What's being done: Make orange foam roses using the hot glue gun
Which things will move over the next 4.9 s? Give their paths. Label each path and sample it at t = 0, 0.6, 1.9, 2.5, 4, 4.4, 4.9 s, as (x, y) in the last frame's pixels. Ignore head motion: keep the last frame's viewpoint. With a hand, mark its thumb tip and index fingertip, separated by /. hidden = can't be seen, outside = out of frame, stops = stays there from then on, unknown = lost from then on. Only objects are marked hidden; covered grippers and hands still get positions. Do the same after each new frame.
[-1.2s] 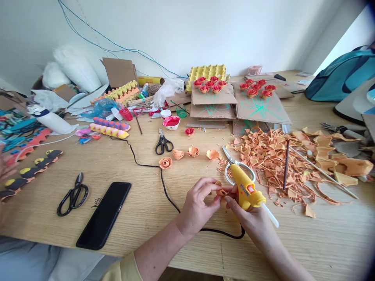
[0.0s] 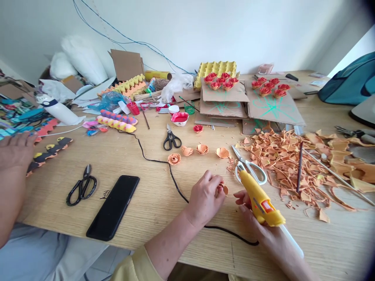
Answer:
yellow hot glue gun: (260, 201) (256, 220) (246, 220) (248, 223) (250, 223) (251, 224) (282, 203)
left hand: (218, 189)/(224, 186) (220, 189)/(222, 189) (220, 192)/(219, 192) (222, 195)/(220, 195) (220, 193)/(220, 195) (219, 192)/(220, 192) (225, 199)/(223, 200)
right hand: (239, 206)/(240, 203) (243, 225)/(243, 229) (238, 220)/(242, 232) (237, 224)/(240, 231) (240, 223)/(245, 235) (240, 223)/(243, 234) (257, 205)/(254, 209)

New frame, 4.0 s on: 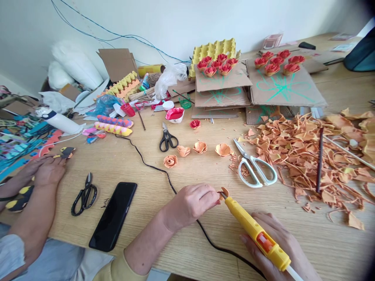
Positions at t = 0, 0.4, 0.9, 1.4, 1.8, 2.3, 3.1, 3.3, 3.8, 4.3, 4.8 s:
yellow hot glue gun: (258, 233) (258, 234) (297, 212) (256, 194) (255, 202) (264, 215) (262, 213) (261, 214) (280, 213) (294, 228) (299, 235)
orange foam petal piece (rose bud): (224, 193) (223, 191) (229, 200) (239, 216) (235, 213) (240, 217) (242, 215) (241, 214) (242, 214) (239, 207) (240, 204)
left hand: (220, 200)/(220, 202) (219, 199)/(220, 198) (225, 208)/(223, 208) (234, 214)/(238, 216) (230, 210)/(235, 209) (237, 215)/(239, 214) (241, 222)/(240, 222) (242, 222)/(237, 222) (243, 222)/(239, 219) (246, 210)/(234, 206) (248, 203)/(233, 201)
right hand: (245, 233)/(252, 247) (245, 233)/(250, 245) (265, 215)/(262, 217) (238, 206)/(242, 211) (240, 212)/(239, 207) (245, 219)/(247, 215) (251, 220)/(249, 217) (248, 219)/(248, 215) (252, 217)/(259, 217) (251, 225)/(253, 216) (253, 219)/(260, 219)

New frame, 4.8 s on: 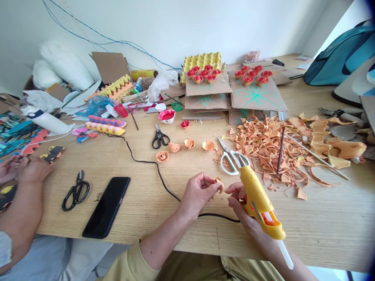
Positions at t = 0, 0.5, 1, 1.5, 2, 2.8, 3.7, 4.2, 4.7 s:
yellow hot glue gun: (259, 203) (246, 187) (245, 185) (265, 189) (252, 183) (264, 187) stops
orange foam petal piece (rose bud): (219, 186) (220, 179) (220, 180) (213, 175) (218, 183) (226, 187) (227, 193) stops
left hand: (224, 183)/(214, 185) (222, 183)/(217, 183) (219, 184)/(219, 183) (217, 178)/(210, 178) (221, 186)/(215, 184) (225, 191)/(224, 189) (231, 201)/(226, 191) (225, 199)/(232, 197) (223, 197)/(229, 191)
right hand: (229, 197)/(234, 196) (227, 191)/(232, 189) (224, 189)/(230, 190) (243, 193)/(248, 190) (224, 193)/(231, 184) (229, 190)/(241, 188) (232, 193)/(240, 190) stops

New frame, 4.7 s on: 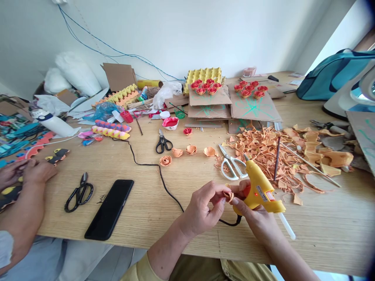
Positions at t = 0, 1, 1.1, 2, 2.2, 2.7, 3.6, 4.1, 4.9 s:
yellow hot glue gun: (261, 189) (272, 193) (272, 194) (259, 200) (259, 200) (259, 202) (257, 198) (256, 196) (259, 189)
orange foam petal piece (rose bud): (229, 196) (234, 190) (234, 191) (227, 194) (227, 195) (226, 198) (227, 197) (227, 196) (232, 191)
right hand: (232, 197)/(241, 194) (238, 192)/(248, 192) (237, 192)/(248, 193) (230, 198)/(227, 191) (230, 198)/(226, 193) (229, 201)/(224, 195) (228, 200)/(228, 198) (228, 200)/(227, 197) (237, 195)/(236, 188)

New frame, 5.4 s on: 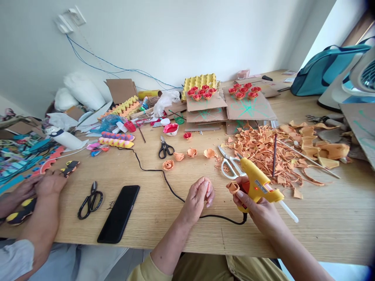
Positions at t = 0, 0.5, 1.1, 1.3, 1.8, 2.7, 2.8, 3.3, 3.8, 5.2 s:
yellow hot glue gun: (257, 183) (258, 183) (258, 183) (258, 183) (258, 183) (259, 183) (258, 183) (258, 183) (252, 190) (249, 195)
orange foam petal piece (rose bud): (233, 187) (233, 188) (233, 188) (233, 188) (233, 188) (233, 189) (233, 189) (233, 189) (227, 195) (228, 198)
left hand: (209, 180)/(207, 195) (210, 179)/(210, 190) (209, 178)/(205, 191) (214, 182)/(211, 185) (212, 180)/(213, 186) (209, 178)/(205, 177) (209, 178)/(204, 177) (211, 178)/(212, 183) (233, 203)/(227, 195) (230, 200)/(231, 195)
right hand: (238, 190)/(237, 184) (237, 190)/(237, 185) (237, 191)/(236, 185) (236, 191)/(236, 185) (236, 191)/(236, 186) (237, 192)/(236, 186) (237, 192)/(236, 186) (236, 192)/(236, 186) (229, 198)/(229, 194) (231, 198)/(234, 199)

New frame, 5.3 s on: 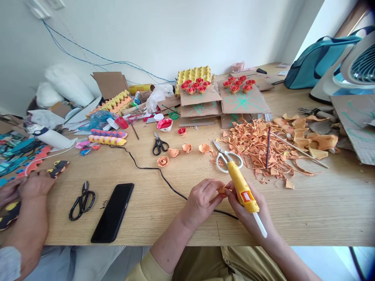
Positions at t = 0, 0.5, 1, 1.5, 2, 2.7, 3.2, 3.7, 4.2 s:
yellow hot glue gun: (242, 188) (241, 186) (240, 184) (254, 194) (257, 207) (254, 206) (252, 206) (253, 197) (238, 177)
orange foam petal piece (rose bud): (223, 191) (224, 191) (226, 191) (216, 184) (212, 181) (213, 181) (212, 181) (208, 178) (211, 180)
left hand: (225, 194)/(226, 186) (226, 193)/(228, 187) (226, 192)/(228, 187) (223, 189)/(220, 178) (217, 188)/(214, 176) (216, 187)/(214, 175) (216, 187)/(214, 175) (211, 184)/(209, 174) (215, 185)/(212, 177)
right hand: (227, 190)/(229, 192) (227, 191)/(230, 193) (227, 189)/(229, 191) (235, 195)/(237, 202) (237, 208)/(243, 219) (234, 208)/(239, 215) (235, 206)/(239, 217) (236, 197)/(241, 206) (216, 184)/(225, 187)

